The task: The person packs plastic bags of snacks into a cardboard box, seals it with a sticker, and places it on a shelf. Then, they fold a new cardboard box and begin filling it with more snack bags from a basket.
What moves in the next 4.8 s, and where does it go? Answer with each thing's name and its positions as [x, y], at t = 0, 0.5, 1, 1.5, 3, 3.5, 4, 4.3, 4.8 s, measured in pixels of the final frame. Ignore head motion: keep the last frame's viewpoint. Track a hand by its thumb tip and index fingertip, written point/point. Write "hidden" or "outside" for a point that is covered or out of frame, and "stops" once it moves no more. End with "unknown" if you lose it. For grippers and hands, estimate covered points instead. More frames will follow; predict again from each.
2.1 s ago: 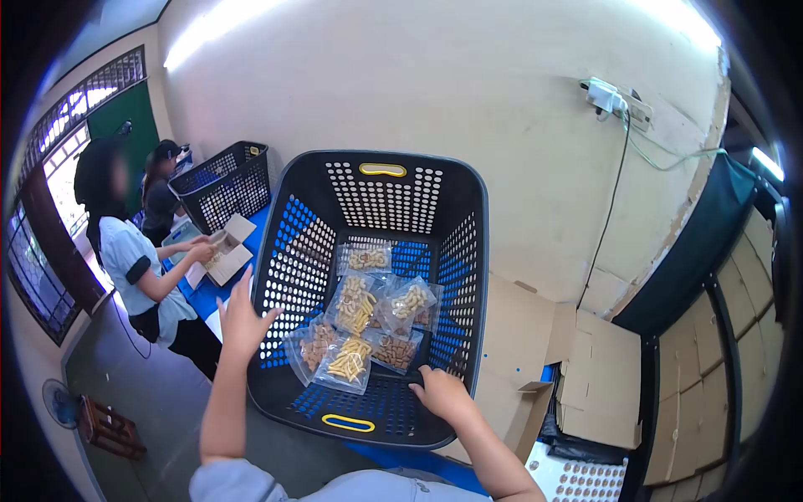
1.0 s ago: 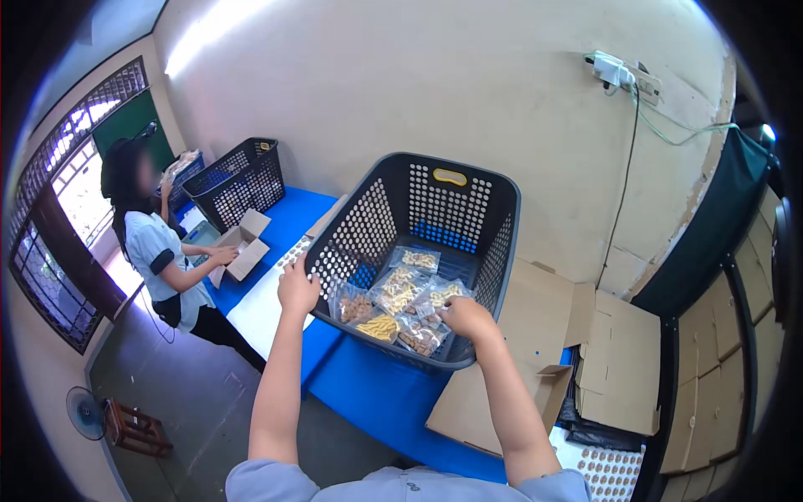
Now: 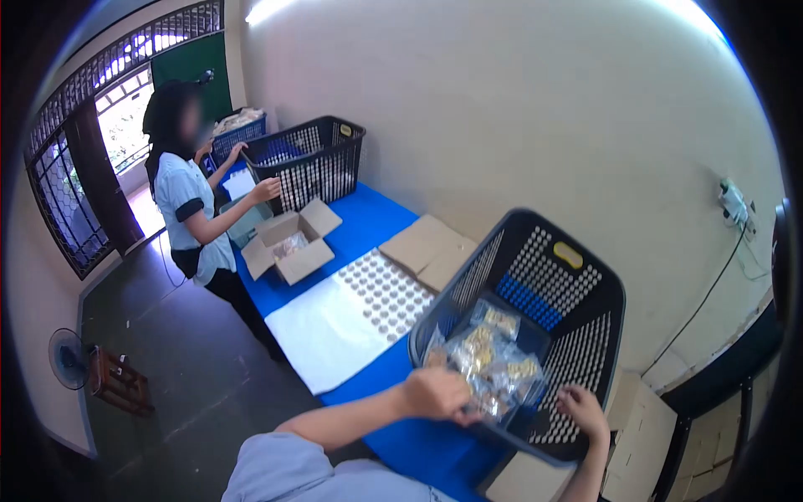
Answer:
black perforated basket with yellow handles: [517, 339] [495, 344] [502, 354] stops
clear bag of pale cashews: [518, 373] [518, 373] [518, 373] [503, 380] [563, 237] [411, 272] [354, 381] outside outside
open brown cardboard box: [529, 481] [529, 481] [529, 481] [529, 481] [529, 481] [529, 481] [529, 481] [529, 481] [563, 466]
left hand: [479, 413]/[451, 403] [427, 425]/[412, 417] [536, 302]/[534, 301] [470, 360]/[465, 330] [549, 202]/[575, 225] [425, 299]/[428, 276] [344, 375]/[330, 333] [472, 499]/[479, 433] outside/[567, 486]
right hand: [562, 395]/[561, 393] [533, 429]/[543, 414] [508, 335]/[505, 329] [504, 389]/[529, 364] [587, 257]/[578, 254] [503, 491]/[509, 447] [510, 499]/[549, 462] outside outside

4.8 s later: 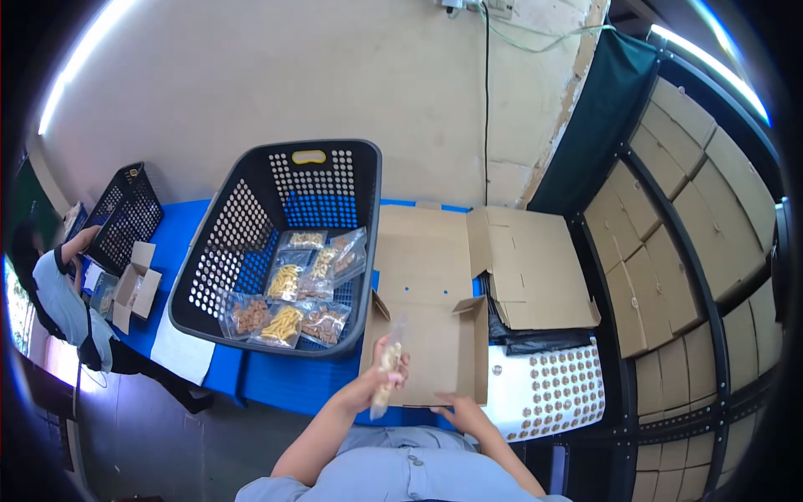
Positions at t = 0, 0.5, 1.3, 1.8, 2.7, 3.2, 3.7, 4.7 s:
clear bag of pale cashews: [388, 373] [419, 362] [429, 361] [429, 369] [423, 365] [436, 335] [439, 379] [443, 368]
left hand: [402, 381]/[402, 336] [409, 353]/[419, 354] [430, 367]/[425, 354] [431, 380]/[425, 354] [421, 363]/[421, 348] [396, 351]/[396, 333] [421, 364]/[428, 362] [438, 386]/[432, 365]
right hand: [439, 408]/[438, 400] [425, 361]/[421, 354] [438, 354]/[431, 353] [442, 352]/[439, 349] [420, 352]/[423, 332] [455, 333]/[446, 328] [443, 350]/[442, 341] [449, 345]/[445, 348]

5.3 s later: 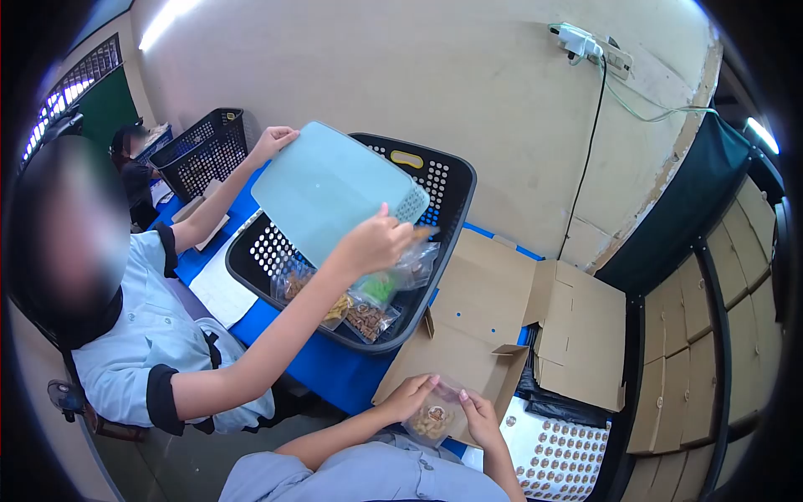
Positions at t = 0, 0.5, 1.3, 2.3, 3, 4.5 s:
clear bag of pale cashews: [434, 415] [444, 384] [450, 392] [454, 398] [411, 380] [411, 380]
left hand: [438, 383]/[441, 385] [452, 395]/[459, 371] [446, 390]/[454, 383] [448, 411]/[452, 382] [351, 294]/[367, 294] [391, 307]/[403, 292]
right hand: [462, 394]/[449, 395] [450, 395]/[455, 370] [456, 388]/[464, 373] [474, 382]/[468, 375] [428, 401]/[442, 386] [472, 402]/[484, 387]

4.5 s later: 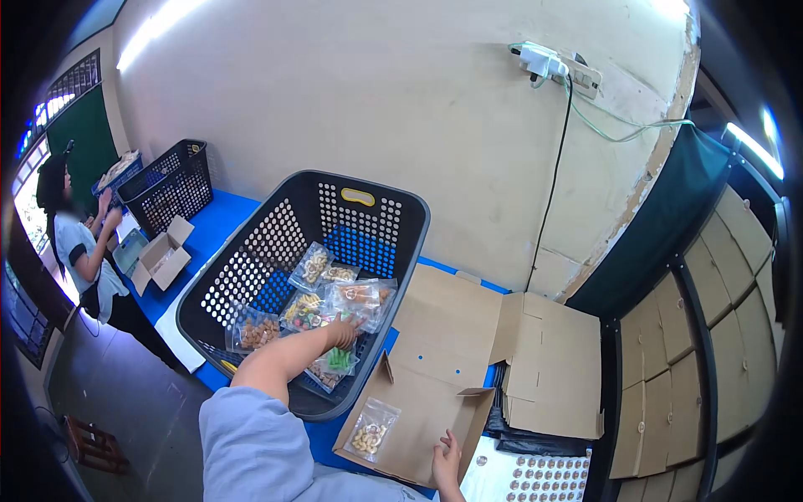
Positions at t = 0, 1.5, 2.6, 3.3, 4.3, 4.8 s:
clear bag of round orange snacks: [361, 300] [346, 387] [405, 449] [406, 462] [413, 453] [416, 466]
left hand: [350, 352]/[362, 335] [314, 392]/[314, 384] [399, 435]/[407, 434] [406, 455]/[406, 449] [401, 455]/[415, 449] [402, 434]/[414, 427]
right hand: [436, 447]/[449, 432] [453, 421]/[450, 411] [412, 449]/[414, 428] [428, 449]/[421, 447] [421, 449]/[421, 444] [422, 478]/[402, 474]

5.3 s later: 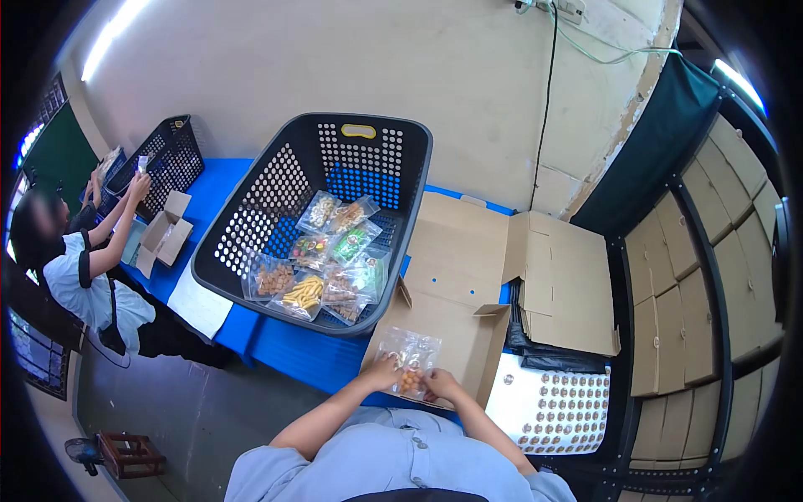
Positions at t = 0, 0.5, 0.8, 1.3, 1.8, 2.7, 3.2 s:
clear bag of orange-brown snacks: [353, 215] [353, 215] [353, 215] [360, 184] [323, 284] stops
clear bag of multicolored candies: [310, 248] [310, 248] [310, 248] [310, 248] [310, 248] [350, 116] [464, 386]
left hand: [405, 369]/[394, 354] [364, 231]/[360, 233] [329, 243]/[337, 230] [346, 183]/[351, 180] [296, 315]/[309, 299] [314, 128]/[316, 119] [440, 362]/[448, 356]
right hand: [419, 375]/[424, 385] [457, 353]/[462, 343] [456, 354]/[457, 341] [476, 346]/[479, 331] [471, 340]/[471, 327] [522, 345]/[529, 329] [480, 392]/[439, 371]

